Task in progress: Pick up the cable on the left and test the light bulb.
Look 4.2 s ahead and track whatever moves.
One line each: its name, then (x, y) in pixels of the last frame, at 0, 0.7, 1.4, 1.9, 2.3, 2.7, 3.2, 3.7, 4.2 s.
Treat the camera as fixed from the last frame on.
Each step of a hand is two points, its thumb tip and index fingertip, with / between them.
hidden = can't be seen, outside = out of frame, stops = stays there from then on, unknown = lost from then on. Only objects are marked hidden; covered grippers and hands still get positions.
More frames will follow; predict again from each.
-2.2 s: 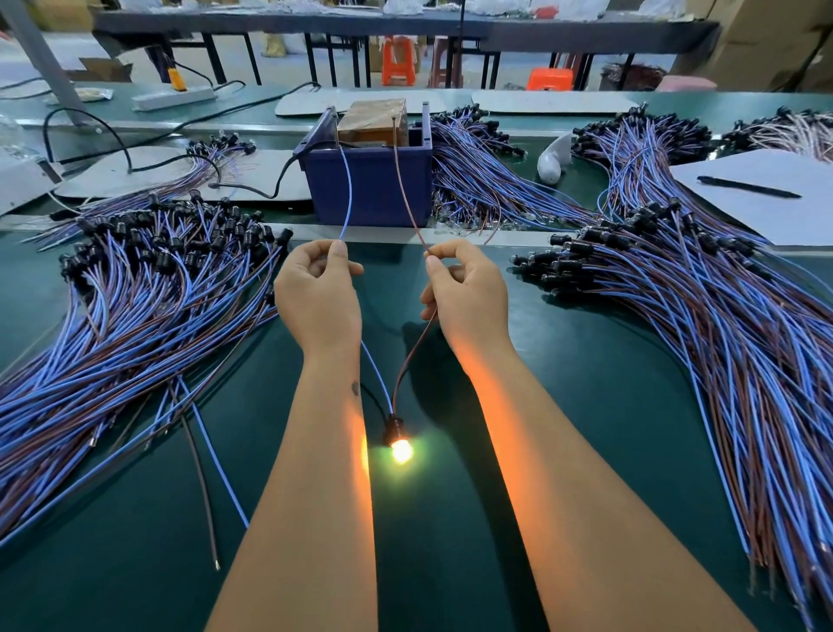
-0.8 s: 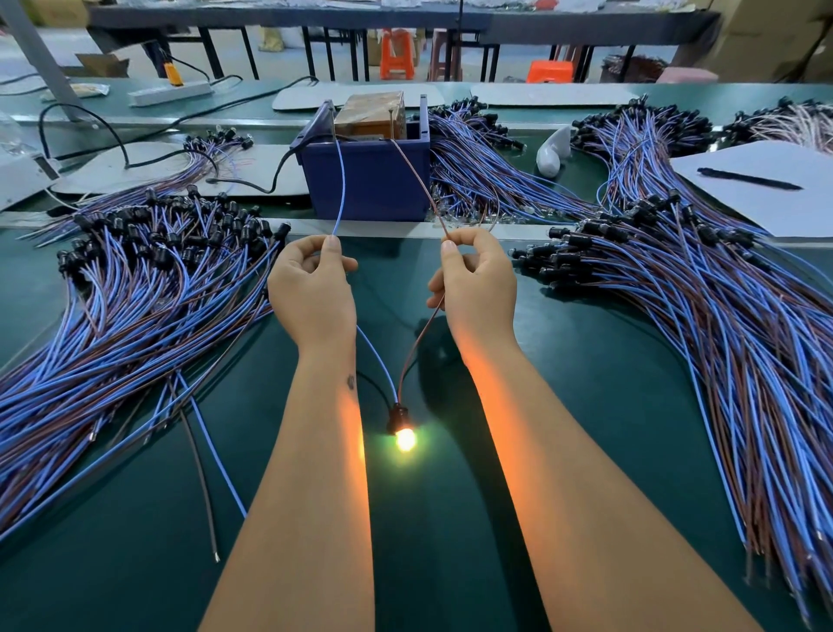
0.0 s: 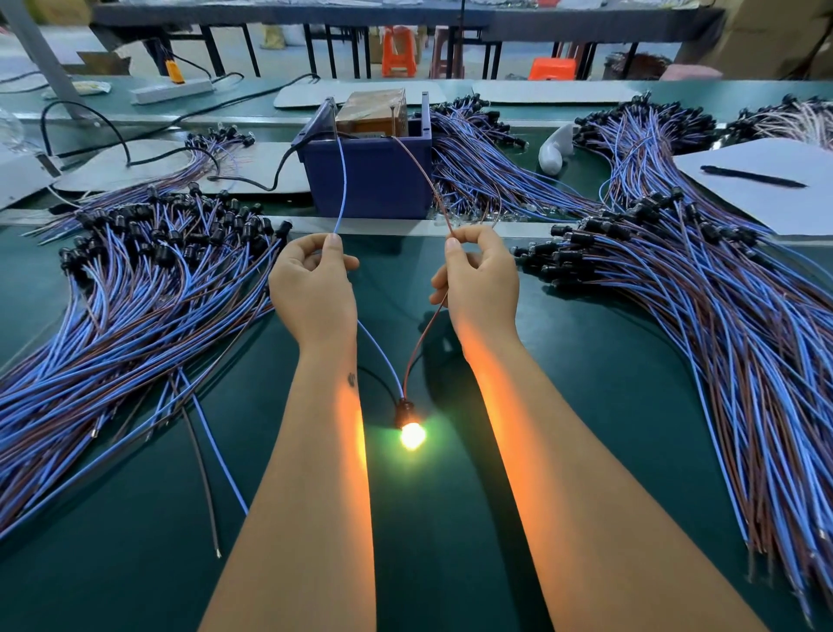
blue and brown cable with bulb: (362, 327) (414, 320) (393, 285) (401, 281) (439, 297) (562, 299) (690, 361) hidden hidden
blue and brown cable with bulb: hidden hidden hidden hidden (208, 346) (208, 346) (208, 346) (213, 350) (233, 334)
left hand: (329, 235)/(338, 238) (413, 241)/(442, 257) (366, 222)/(375, 217) (362, 238)/(381, 251) (418, 251)/(436, 260) (555, 296)/(559, 300) (570, 335)/(594, 324) (326, 289)/(312, 256) (340, 242)/(340, 231)
right hand: (456, 241)/(447, 241) (420, 259)/(415, 261) (388, 324)/(399, 335) (454, 252)/(433, 232) (495, 244)/(494, 216) (606, 228)/(592, 214) (693, 242)/(689, 216) (420, 288)/(417, 278) (428, 273)/(416, 279)

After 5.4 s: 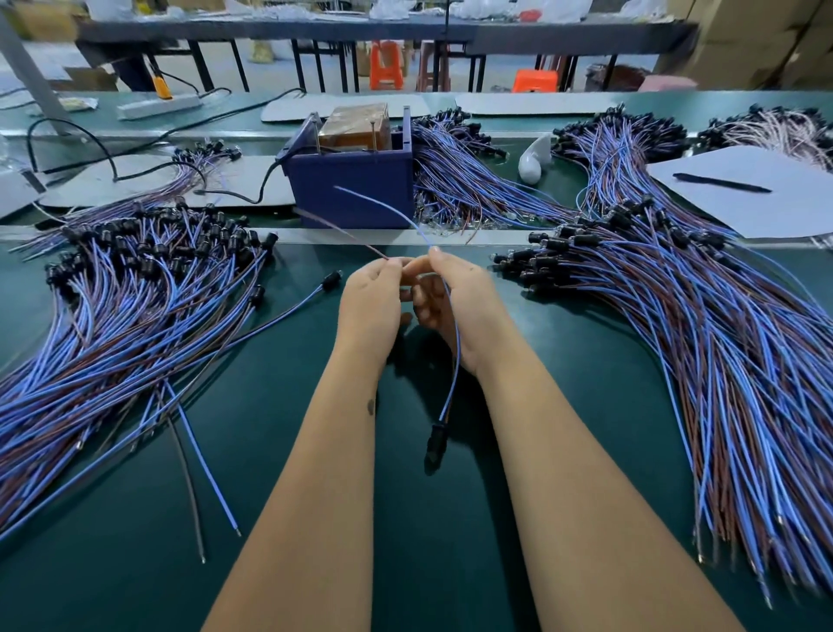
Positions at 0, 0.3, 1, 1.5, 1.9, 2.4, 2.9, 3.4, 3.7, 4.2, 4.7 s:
blue and brown cable with bulb: (450, 302) (458, 331) (450, 333) (440, 323) (437, 321) (434, 323) (434, 326) (408, 305) (382, 255) (492, 303) (574, 346)
left hand: (398, 267)/(427, 275) (359, 264)/(385, 268) (336, 246)/(358, 255) (331, 247)/(349, 252) (324, 249)/(341, 251) (323, 250)/(340, 252) (332, 251)/(348, 251) (384, 248)/(398, 249) (355, 246)/(359, 252) (494, 327)/(494, 334) (569, 347)/(577, 347)
right hand: (428, 252)/(401, 275) (455, 248)/(429, 254) (462, 251)/(445, 254) (449, 256)/(435, 251) (445, 257)/(431, 251) (445, 258)/(428, 252) (441, 257)/(426, 251) (406, 267)/(387, 265) (387, 270)/(387, 239) (501, 233)/(477, 255) (552, 238)/(537, 259)

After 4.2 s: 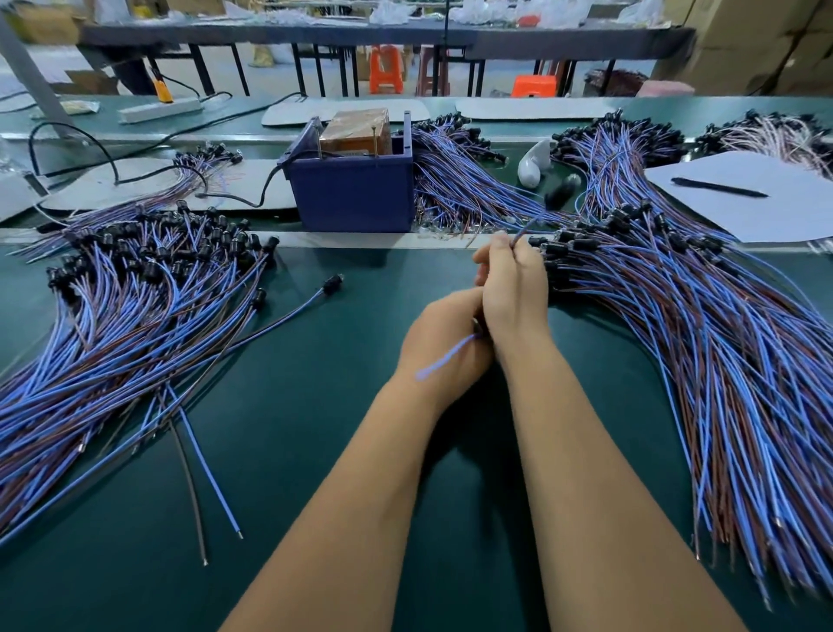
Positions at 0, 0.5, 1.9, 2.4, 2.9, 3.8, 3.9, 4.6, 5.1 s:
blue and brown cable with bulb: (492, 306) (557, 344) hidden hidden hidden hidden hidden hidden hidden
blue and brown cable with bulb: (198, 369) (198, 369) (237, 329) (481, 294) (440, 305) (381, 358) (380, 360) (367, 347) (355, 345)
left hand: (494, 330)/(494, 337) (569, 350)/(576, 350) (344, 267)/(359, 245) (431, 311)/(469, 328) (424, 266)/(441, 295) (348, 264)/(372, 267) (348, 258)/(370, 267) (347, 261)/(369, 253) (331, 259)/(350, 245)
right hand: (501, 236)/(477, 258) (552, 242)/(536, 263) (420, 276)/(406, 264) (479, 261)/(469, 253) (434, 266)/(408, 265) (419, 293)/(419, 305) (427, 283)/(422, 293) (455, 243)/(442, 250) (430, 246)/(420, 249)

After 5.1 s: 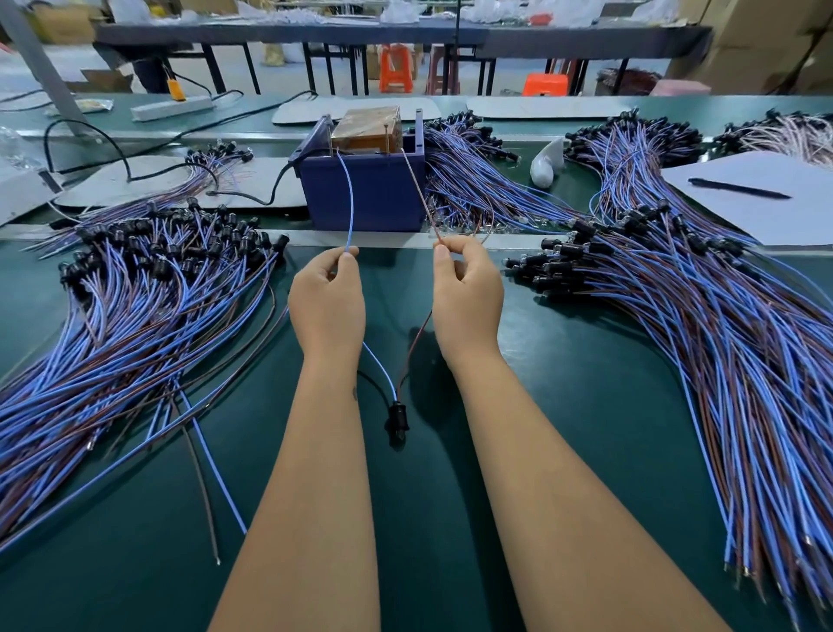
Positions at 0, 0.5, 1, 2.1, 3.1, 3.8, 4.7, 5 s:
blue and brown cable with bulb: (366, 347) (357, 347) (355, 348) (408, 319) (526, 312) (682, 369) hidden hidden
blue and brown cable with bulb: (189, 413) (189, 413) (189, 413) (189, 413) (189, 413) (189, 413) (194, 397) (228, 348)
left hand: (341, 258)/(360, 245) (318, 257)/(339, 246) (313, 263)/(334, 253) (409, 254)/(430, 262) (544, 309)/(544, 315) (578, 348)/(631, 314) (317, 308)/(300, 287) (346, 271)/(362, 245)
right hand: (443, 247)/(432, 249) (433, 251)/(421, 250) (431, 252)/(419, 252) (407, 267)/(398, 269) (558, 242)/(537, 257) (678, 265)/(691, 235) (399, 302)/(389, 305) (412, 284)/(393, 292)

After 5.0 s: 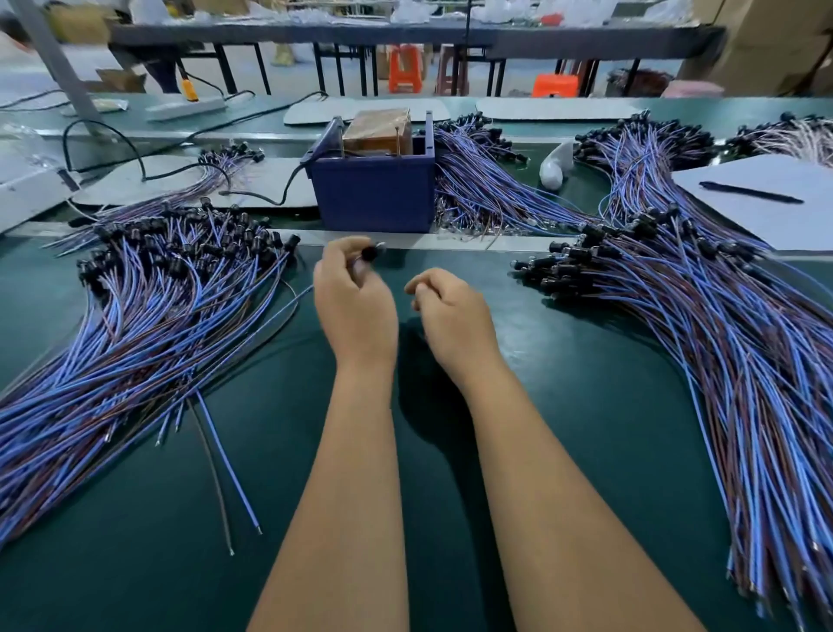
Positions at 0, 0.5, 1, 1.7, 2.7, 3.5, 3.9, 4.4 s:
blue and brown cable with bulb: (241, 345) (455, 270) (432, 287) (451, 316) (443, 319) (443, 317) (439, 319) (437, 323)
left hand: (355, 272)/(372, 246) (452, 296)/(476, 330) (401, 262)/(424, 273) (387, 259)/(398, 250) (344, 273)/(359, 250) (348, 269)/(362, 250) stops
right hand: (420, 285)/(401, 292) (464, 261)/(448, 261) (426, 297)/(421, 286) (454, 266)/(448, 274) (451, 271)/(444, 274) (448, 272)/(441, 275) (442, 275)/(435, 278) (437, 278)/(430, 283)

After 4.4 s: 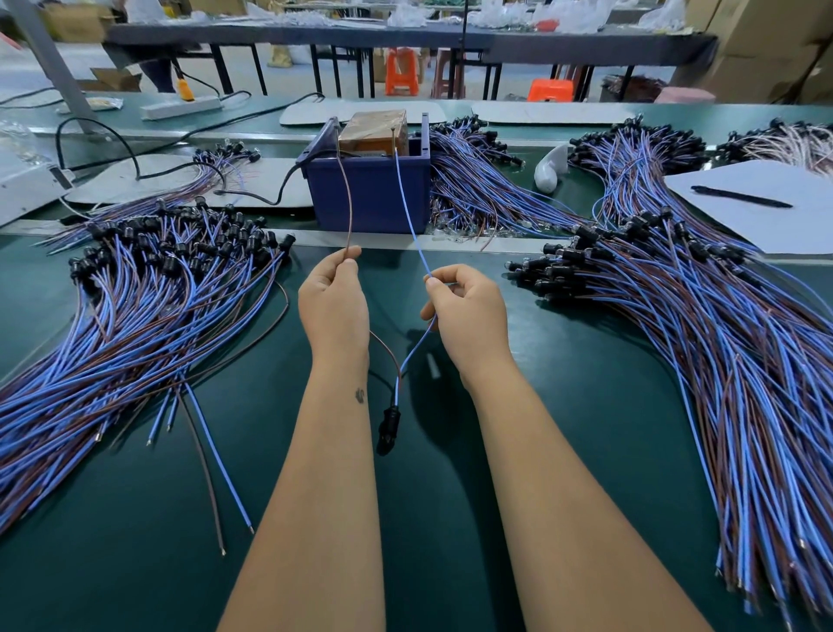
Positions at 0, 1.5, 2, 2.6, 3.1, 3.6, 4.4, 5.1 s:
blue and brown cable with bulb: (432, 323) (401, 276) (434, 288) (542, 314) (687, 387) hidden hidden hidden
small bunch of blue and brown cables: hidden hidden hidden hidden hidden hidden (143, 356) (249, 319)
left hand: (347, 271)/(361, 253) (377, 251)/(389, 251) (419, 277)/(428, 285) (555, 319)/(561, 322) (575, 384)/(633, 390) (332, 317)/(348, 285) (226, 317)/(220, 316) (347, 290)/(351, 280)
right hand: (433, 279)/(426, 283) (426, 282)/(402, 283) (480, 259)/(462, 253) (571, 262)/(548, 272) (674, 266)/(682, 254) (440, 292)/(429, 297) (444, 294)/(431, 305) (427, 284)/(417, 290)

